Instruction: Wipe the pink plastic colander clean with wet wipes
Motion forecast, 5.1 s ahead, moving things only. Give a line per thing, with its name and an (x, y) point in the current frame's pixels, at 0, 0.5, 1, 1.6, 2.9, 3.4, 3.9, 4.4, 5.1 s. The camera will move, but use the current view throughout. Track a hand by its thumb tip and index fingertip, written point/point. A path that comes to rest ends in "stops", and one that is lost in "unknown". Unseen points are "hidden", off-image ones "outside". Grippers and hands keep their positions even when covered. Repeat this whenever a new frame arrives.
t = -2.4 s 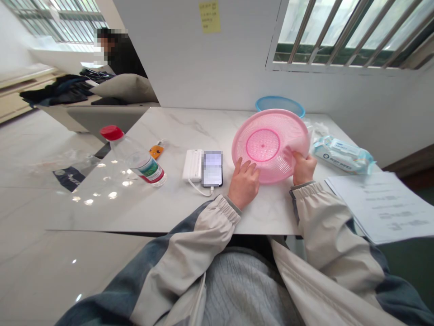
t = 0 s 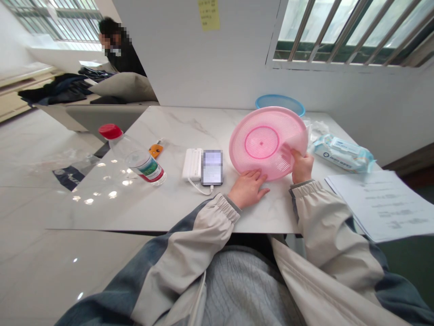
pink plastic colander: (268, 144) (267, 144) (266, 143) (258, 144) (274, 149) (276, 150) (281, 151) (279, 154) (276, 160)
white wet wipe: (297, 147) (295, 146) (294, 145) (293, 145) hidden hidden (317, 153) (316, 153) (296, 153)
left hand: (269, 190)/(266, 175) (267, 187)/(265, 175) (265, 186)/(265, 175) (260, 184)/(265, 173) (265, 187)/(274, 183) (264, 185)/(273, 182) (263, 186)/(276, 184) (275, 187)/(272, 183) (274, 184)/(259, 187)
right hand: (289, 148)/(290, 149) (286, 147)/(287, 149) (287, 148)/(287, 151) (296, 146)/(282, 141) unknown

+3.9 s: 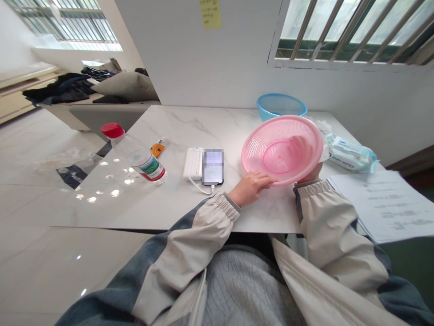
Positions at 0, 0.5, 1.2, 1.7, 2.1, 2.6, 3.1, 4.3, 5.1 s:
pink plastic colander: (282, 150) (281, 154) (277, 159) (283, 156) (285, 155) (285, 147) (281, 141) (291, 142) (284, 138)
white wet wipe: (319, 152) (318, 152) (298, 153) (299, 158) (300, 161) (301, 166) hidden (290, 153) (289, 154)
left hand: (264, 185)/(277, 184) (276, 187)/(273, 183) (275, 184)/(260, 187) (263, 170)/(258, 180) (260, 167)/(260, 178) (252, 162)/(259, 175) (259, 167)/(265, 171) (270, 182)/(279, 179) (267, 180)/(275, 176)
right hand: (318, 144)/(302, 139) (317, 141)/(301, 137) (303, 145)/(298, 141) unknown

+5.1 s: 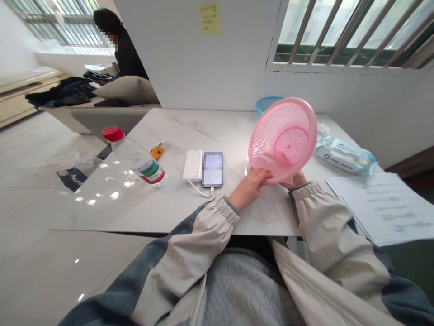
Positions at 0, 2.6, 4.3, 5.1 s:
pink plastic colander: (283, 140) (280, 148) (291, 154) (286, 156)
white wet wipe: (288, 156) hidden hidden (321, 148)
left hand: (266, 182)/(274, 178) (278, 190)/(281, 176) (275, 189)/(279, 187) (277, 191)/(278, 189)

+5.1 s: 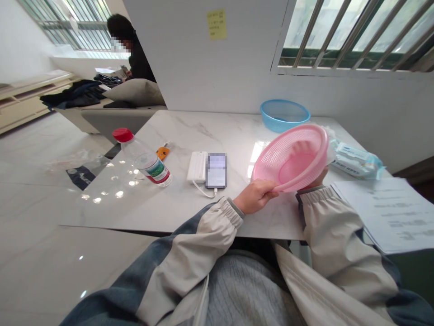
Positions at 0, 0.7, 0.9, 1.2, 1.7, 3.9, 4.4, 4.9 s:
pink plastic colander: (290, 158) (288, 156) (287, 156) (286, 158) (278, 157) (283, 155) (280, 158) (278, 156)
left hand: (280, 194)/(282, 192) (280, 193)/(281, 191) (283, 196)/(285, 188) (279, 194)/(286, 183) (278, 190)/(277, 188) (277, 194)/(278, 188) (281, 191)/(270, 190) (285, 187)/(271, 189)

